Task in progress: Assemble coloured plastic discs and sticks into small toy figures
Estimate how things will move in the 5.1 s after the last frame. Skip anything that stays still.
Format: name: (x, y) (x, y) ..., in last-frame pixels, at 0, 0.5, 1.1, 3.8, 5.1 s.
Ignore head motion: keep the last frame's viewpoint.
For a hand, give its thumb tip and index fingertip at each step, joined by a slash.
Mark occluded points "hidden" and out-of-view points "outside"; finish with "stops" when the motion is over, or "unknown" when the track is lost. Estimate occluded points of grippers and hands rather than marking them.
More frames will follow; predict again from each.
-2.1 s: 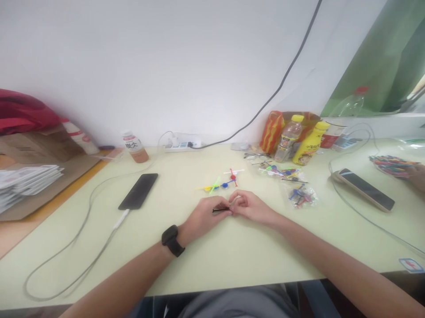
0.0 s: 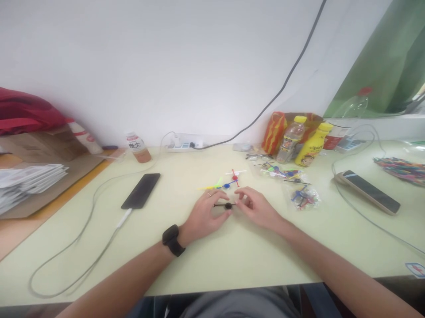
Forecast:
left hand: (229, 211)/(231, 203) (219, 196)/(221, 193) (204, 192)/(204, 210) unknown
right hand: (236, 202)/(235, 196) (249, 185)/(260, 208) (245, 190)/(252, 210) unknown

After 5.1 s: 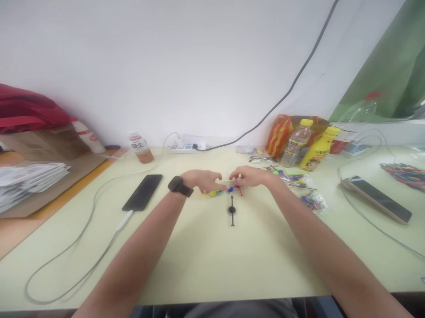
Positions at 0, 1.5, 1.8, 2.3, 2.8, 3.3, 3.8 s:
blue disc-and-stick toy: (230, 189) (236, 203) stops
red disc-and-stick toy: (238, 186) (247, 208) stops
green disc-and-stick toy: (222, 189) (227, 199) stops
yellow disc-and-stick toy: (213, 193) (215, 203) stops
small clear plastic bag: hidden (259, 157) (244, 172) (236, 159) (239, 173) (238, 180) (242, 175)
left hand: (229, 192)/(222, 183) (234, 167)/(235, 142) (230, 172)/(227, 173) (222, 168)/(223, 166) (220, 174)/(216, 176) (221, 168)/(215, 174) (242, 167)/(244, 162)
right hand: (234, 184)/(230, 183) (262, 145)/(257, 144) (248, 153)/(243, 147) (250, 154)/(247, 139) (254, 171)/(248, 164) (259, 180)/(250, 174) (253, 164)/(241, 151)

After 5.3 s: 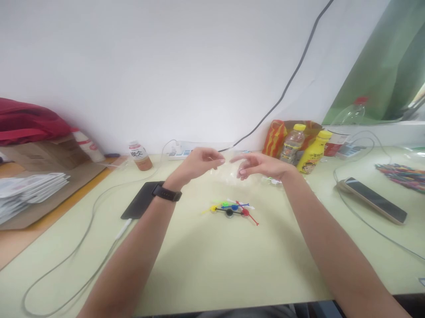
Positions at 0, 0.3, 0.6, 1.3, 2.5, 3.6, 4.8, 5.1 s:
small clear plastic bag: (234, 174) (236, 176) (233, 178) (233, 172) (243, 176) (238, 167) (230, 173) (231, 168)
left hand: (226, 162)/(224, 163) (223, 167)/(220, 160) (225, 162)/(222, 163) (229, 160)/(226, 156) (237, 177)/(242, 170) (224, 162)/(224, 163) (225, 169)/(242, 155) (226, 184)/(250, 167)
right hand: (242, 175)/(231, 162) (245, 174)/(234, 164) (242, 170)/(234, 163) (241, 167)/(234, 159) (254, 175)/(236, 161) (260, 169)/(246, 159) (240, 162)/(243, 161) (246, 153)/(244, 154)

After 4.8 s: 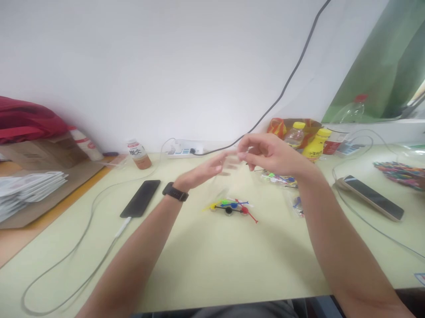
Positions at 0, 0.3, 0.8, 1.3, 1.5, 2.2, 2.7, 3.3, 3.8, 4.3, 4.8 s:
blue disc-and-stick toy: (234, 205) (234, 205) (234, 205) (234, 205) (234, 205) (232, 186) (251, 148) (234, 163) (214, 183) (208, 180) (208, 183)
red disc-and-stick toy: (244, 210) (244, 210) (244, 210) (244, 210) (244, 210) (244, 210) (244, 210) (244, 210) (244, 210) (245, 209) (248, 200)
small clear plastic bag: (228, 170) (230, 165) (233, 172) (226, 172) (223, 173) (221, 172) (221, 171) (224, 172) (224, 172) (217, 170) (218, 173)
left hand: (224, 167)/(241, 153) (225, 182)/(249, 165) (225, 185)/(237, 166) (212, 183)/(216, 167) (209, 185)/(212, 168) (209, 182)/(215, 169) (209, 167)/(221, 170) (216, 167)/(230, 174) (214, 167)/(228, 175) (206, 164)/(220, 171) (208, 169)/(221, 174)
right hand: (239, 160)/(242, 159) (245, 151)/(243, 152) (253, 168)/(241, 168) (247, 179)/(252, 182) (248, 213)/(254, 203) (242, 181)/(242, 181) (264, 142)/(263, 143) (245, 160)/(242, 159) (245, 155)/(243, 158) (247, 220)/(253, 211) (252, 207)/(253, 205)

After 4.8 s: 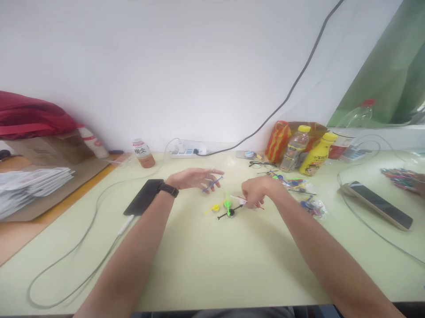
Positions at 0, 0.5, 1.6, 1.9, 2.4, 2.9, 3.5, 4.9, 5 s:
red disc-and-stick toy: (251, 202) (249, 195) (234, 176) (231, 175) (230, 177) (225, 177) (217, 173) (224, 176) (225, 176)
white disc-and-stick toy: (242, 201) (245, 198) (246, 202) (246, 202) (246, 202) (246, 202) (246, 202) (236, 162) (231, 165)
small clear plastic bag: (221, 174) (222, 178) (226, 181) (226, 181) (227, 181) (226, 179) (219, 173) (227, 173) (227, 173)
left hand: (211, 170)/(224, 175) (214, 173)/(225, 179) (223, 177)/(235, 179) (222, 174)/(234, 176) (223, 176)/(235, 177) (221, 173)/(233, 177) (212, 168)/(224, 171) (217, 170)/(231, 173) (218, 169)/(233, 173)
right hand: (255, 210)/(256, 208) (261, 199)/(254, 199) (241, 172)/(244, 173) (242, 169)/(242, 170) (235, 173)/(237, 172) (245, 174)/(246, 173) (245, 193)/(245, 189) (242, 153)/(246, 153) (238, 156)/(241, 156)

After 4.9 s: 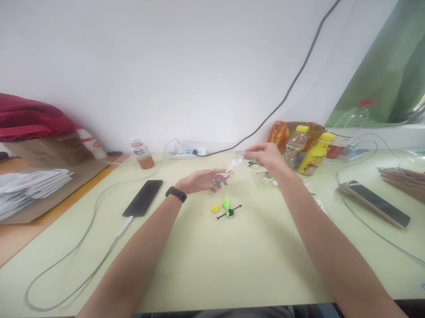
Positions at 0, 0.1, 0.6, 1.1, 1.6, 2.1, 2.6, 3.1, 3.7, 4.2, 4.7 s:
black disc-and-stick toy: (230, 213) (230, 213) (230, 213) (230, 213) (230, 213) (230, 213) (230, 213) (230, 213) (230, 207) (235, 154) (233, 160)
blue disc-and-stick toy: (217, 184) (218, 183) (220, 185) (209, 171) (209, 169) (220, 179) (221, 181) (214, 177) (216, 176) (220, 181) (220, 181)
red disc-and-stick toy: (223, 177) (224, 176) (225, 178) (211, 165) (208, 167) (221, 176) (224, 177) (211, 170) (212, 175) (218, 178) (218, 178)
white disc-and-stick toy: (235, 163) (230, 165) (222, 181) (213, 169) (213, 167) (226, 179) (227, 180) (216, 175) hidden hidden hidden
green disc-and-stick toy: (226, 205) (226, 205) (226, 205) (226, 205) (231, 191) (241, 145) (238, 169) (220, 169) (223, 175) (227, 183) (227, 183)
small clear plastic bag: (226, 173) (226, 173) (228, 176) (214, 159) (214, 162) (226, 172) (227, 174) (215, 165) (220, 169) (225, 176) (225, 176)
left hand: (216, 170)/(230, 174) (217, 170)/(232, 174) (216, 162)/(233, 174) (212, 162)/(214, 164) (219, 172)/(218, 167) (233, 187)/(231, 179) (235, 190)/(234, 181) (221, 170)/(221, 169) (228, 183)/(226, 175) (232, 191)/(230, 182) (232, 192)/(229, 184)
right hand: (241, 153)/(245, 153) (237, 156)/(240, 156) (242, 162)/(242, 162) (238, 178)/(239, 181) (230, 188)/(224, 186) (250, 138)/(251, 136) (239, 158)/(237, 157) (241, 180)/(241, 182) (237, 205)/(235, 207) (242, 150)/(239, 150) (239, 157)/(239, 157)

